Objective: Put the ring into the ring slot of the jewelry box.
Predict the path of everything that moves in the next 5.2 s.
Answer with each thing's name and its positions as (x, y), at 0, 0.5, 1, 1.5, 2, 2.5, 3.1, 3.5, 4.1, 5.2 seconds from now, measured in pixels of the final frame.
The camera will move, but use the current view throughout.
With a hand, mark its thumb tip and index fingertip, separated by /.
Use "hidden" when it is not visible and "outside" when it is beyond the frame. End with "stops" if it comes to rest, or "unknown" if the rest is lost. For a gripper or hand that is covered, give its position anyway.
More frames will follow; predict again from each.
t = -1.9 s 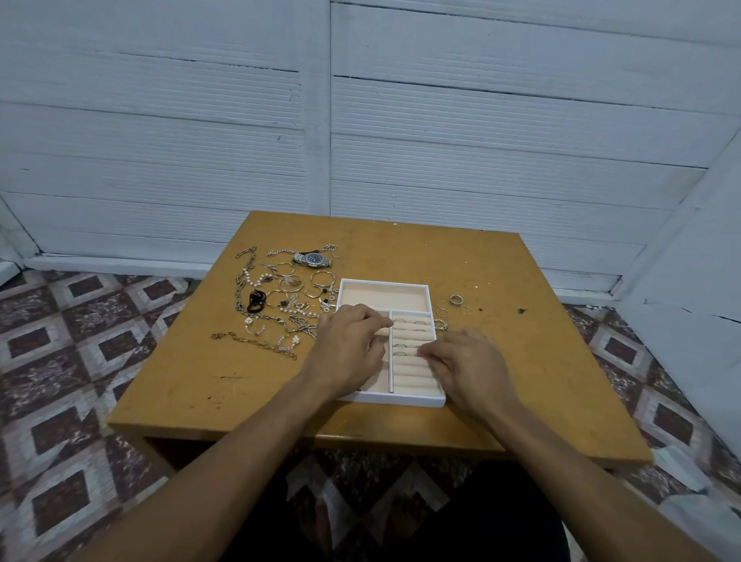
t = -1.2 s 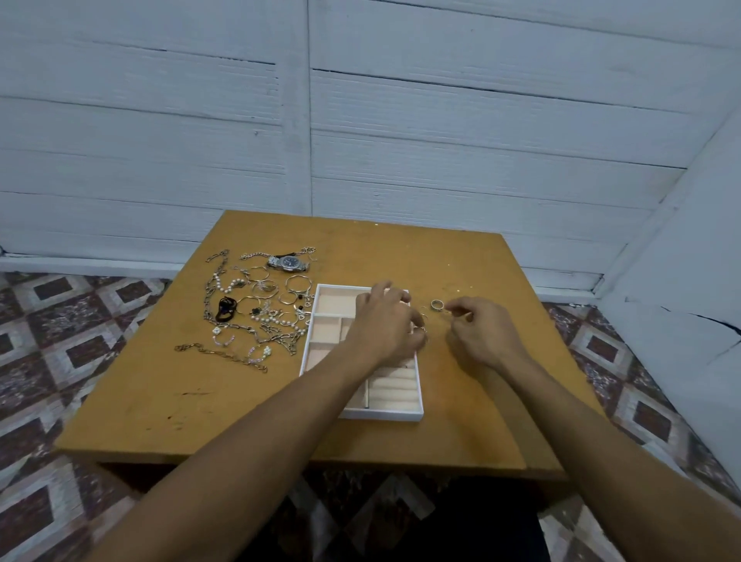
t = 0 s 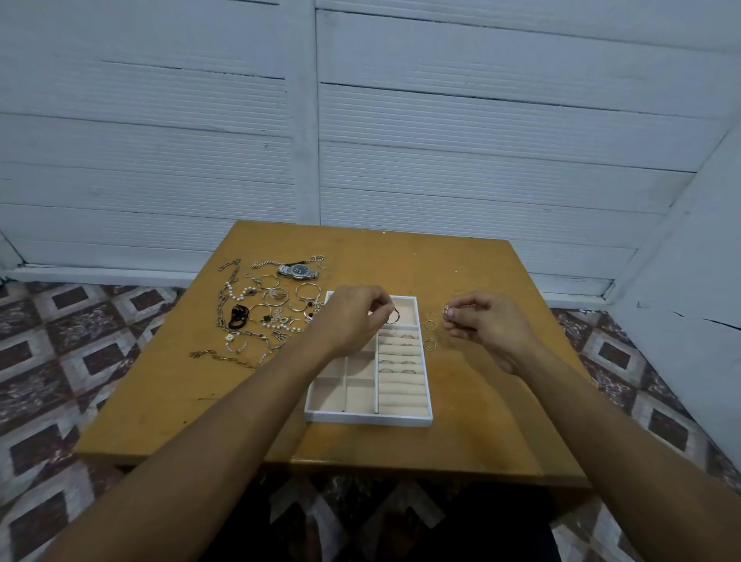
chunky silver ring: (448, 313) (433, 354) (415, 371) (413, 370) (407, 377) (403, 382) (403, 382) (405, 382) (407, 381) (413, 381)
wide silver ring: (393, 315) (378, 362) (387, 375) stops
left hand: (390, 303)/(392, 308) (378, 344)/(383, 346) (388, 364)/(390, 362) (394, 368)/(395, 362) (384, 362)/(385, 354) (372, 357)/(379, 354) (371, 355)/(380, 354) (373, 354)/(381, 353) (381, 356)/(389, 356) (432, 334)/(433, 325)
right hand: (447, 314)/(446, 310) (436, 358)/(432, 352) (426, 374)/(418, 365) (425, 369)/(418, 357) (415, 373)/(408, 363) (412, 387)/(408, 387) (412, 377)/(400, 377) (413, 377)/(405, 373) (412, 375)/(406, 375) (462, 337)/(450, 334)

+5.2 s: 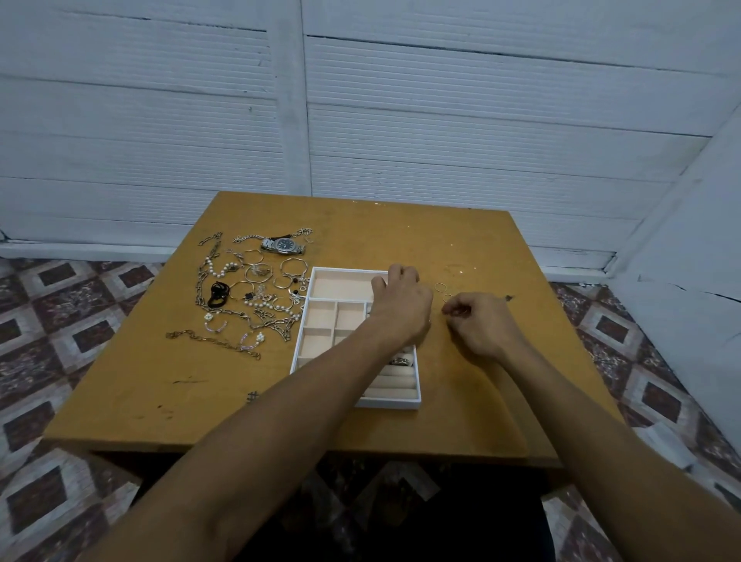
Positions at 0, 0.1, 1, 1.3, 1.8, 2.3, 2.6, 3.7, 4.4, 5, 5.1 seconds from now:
thin metal ring: hidden hidden (368, 337) (373, 350) (374, 362) (376, 366) (376, 367) stops
thin metal ring: hidden hidden (428, 330) (429, 332) (439, 333) (413, 348) (391, 363) (390, 372) (398, 374) stops
left hand: (423, 312)/(425, 302) (428, 311)/(428, 308) (368, 330)/(370, 330) (374, 342)/(374, 339) (375, 353)/(377, 347) (378, 362)/(378, 355) (375, 364)/(379, 357) (356, 352)/(366, 343) (404, 276)/(404, 274) (430, 297)/(414, 280) (428, 298)/(414, 281)
right hand: (455, 314)/(443, 311) (454, 314)/(442, 311) (430, 325)/(428, 324) (432, 328)/(428, 325) (439, 333)/(444, 333) (414, 352)/(415, 351) (398, 362)/(394, 366) (395, 369)/(381, 369) (439, 315)/(425, 302) (443, 294)/(447, 298) (447, 299)/(447, 299)

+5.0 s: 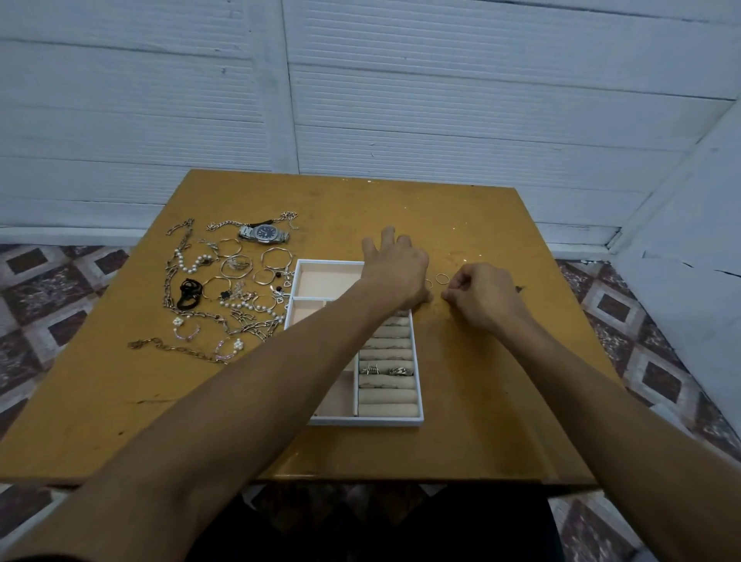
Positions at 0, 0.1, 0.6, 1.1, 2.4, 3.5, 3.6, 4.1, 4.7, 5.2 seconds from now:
thin metal ring: hidden hidden hidden (370, 347) (369, 392) (372, 393) stops
thin metal ring: (445, 295) (449, 298) (455, 303) (421, 347) (402, 384) (387, 386) stops
left hand: (431, 291)/(413, 271) (429, 293)/(413, 272) (434, 278)/(431, 276) (372, 349)/(371, 342) (373, 387)/(378, 374) (355, 404)/(373, 396) (354, 403)/(371, 393) (377, 383)/(387, 374) (388, 308)/(396, 302) (431, 269)/(422, 259)
right hand: (445, 287)/(450, 291) (451, 293)/(451, 293) (467, 299)/(455, 302) (425, 347)/(421, 346) (416, 394)/(403, 383) (436, 368)/(420, 355) (437, 367)/(421, 355) (442, 366)/(424, 355) (461, 320)/(451, 301) (440, 276)/(437, 273)

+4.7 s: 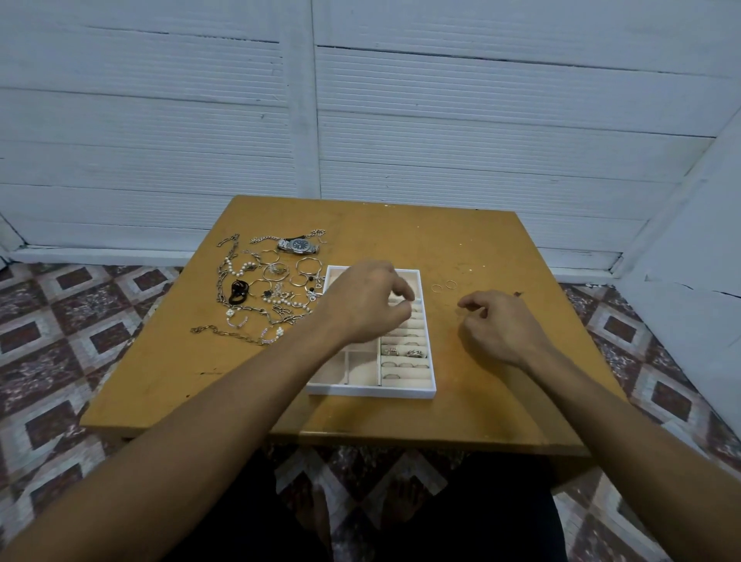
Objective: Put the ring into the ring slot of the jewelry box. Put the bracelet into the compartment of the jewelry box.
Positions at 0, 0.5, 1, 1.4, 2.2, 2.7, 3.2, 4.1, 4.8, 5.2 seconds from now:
thin metal ring: (440, 286) hidden hidden hidden (407, 357) (410, 371) (408, 373) stops
thin metal ring: hidden hidden (450, 288) (455, 293) (434, 352) (430, 362) (433, 365) (423, 368) (417, 378) hidden
left hand: (406, 297)/(412, 295) (440, 275)/(433, 267) (442, 285)/(434, 275) (442, 281)/(440, 280) (415, 346)/(408, 342) (416, 361)/(413, 356) (404, 359)/(420, 352) (367, 357)/(389, 347) (337, 350)/(349, 335) (337, 343)/(342, 317)
right hand: (467, 314)/(458, 300) (449, 281)/(446, 280) (452, 285)/(452, 286) (460, 289)/(461, 288) (436, 350)/(439, 351) (433, 358)/(436, 362) (435, 362)/(439, 365) (426, 364)/(428, 369) (430, 374)/(416, 370) (406, 355)/(392, 348)

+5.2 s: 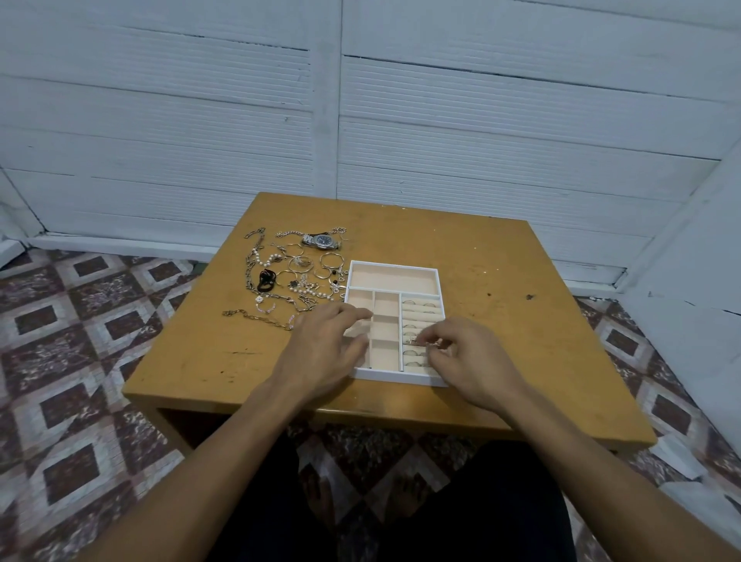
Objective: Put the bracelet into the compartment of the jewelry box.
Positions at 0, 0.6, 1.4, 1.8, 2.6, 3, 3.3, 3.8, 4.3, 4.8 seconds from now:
thin silver bangle bracelet: (331, 261) (331, 261) (329, 260) (329, 264) (331, 268) (335, 252) (372, 246) (426, 286) (418, 283) (419, 287)
thin silver bangle bracelet: (300, 264) (301, 263) (302, 261) (304, 267) (300, 264) (300, 259) (332, 258) (394, 275) (405, 277) (404, 280)
left hand: (364, 329)/(368, 306) (307, 270)/(302, 258) (313, 263)/(300, 246) (305, 245)/(304, 247) (296, 244)/(299, 244) (289, 245)/(294, 243) (318, 249)/(322, 247) (374, 263)/(385, 264) (389, 265)/(399, 267) (392, 267)/(401, 269)
right hand: (429, 344)/(415, 337) (338, 265)/(343, 253) (316, 264)/(337, 256) (336, 250)/(336, 250) (335, 258)/(342, 261) (346, 239)/(348, 244) (389, 240)/(384, 236) (440, 271)/(432, 275) (434, 275)/(424, 277) (434, 275)/(424, 275)

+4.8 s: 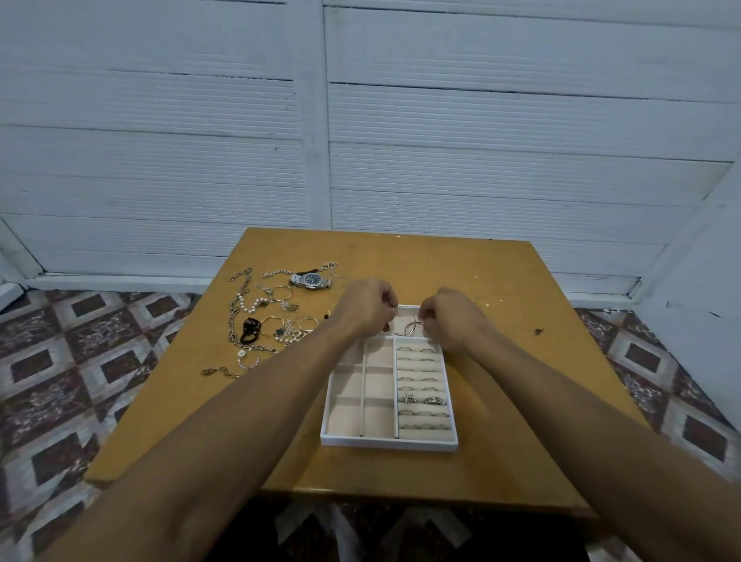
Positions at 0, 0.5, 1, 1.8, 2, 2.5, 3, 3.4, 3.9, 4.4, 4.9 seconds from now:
thin silver bangle bracelet: (398, 323) (414, 323) (417, 329) hidden hidden hidden hidden hidden hidden hidden (412, 328)
thin open cuff bracelet: (281, 293) (281, 293) (281, 293) hidden hidden hidden (275, 296) (275, 291) (273, 281) (294, 285) (348, 289)
bangle with black clover charm: (272, 326) (272, 326) (272, 326) (272, 326) (272, 326) (272, 326) (272, 326) (270, 325) (269, 325) (262, 331) (291, 320)
left hand: (384, 309)/(394, 310) (402, 309)/(410, 309) (407, 317)/(414, 314) (325, 310)/(325, 301) (276, 305)/(277, 298) (273, 327)/(272, 300) (274, 327)/(274, 308) (274, 329)/(271, 316) (274, 329)/(268, 307) (270, 313)/(273, 310) (284, 304)/(291, 309)
right hand: (431, 315)/(420, 314) (439, 314)/(435, 319) (442, 312)/(436, 311) (368, 308)/(363, 284) (325, 303)/(321, 283) (272, 290)/(281, 272) (272, 296)/(284, 275) (276, 288)/(282, 275) (276, 272)/(281, 269) (295, 276)/(298, 274) (359, 277)/(355, 276)

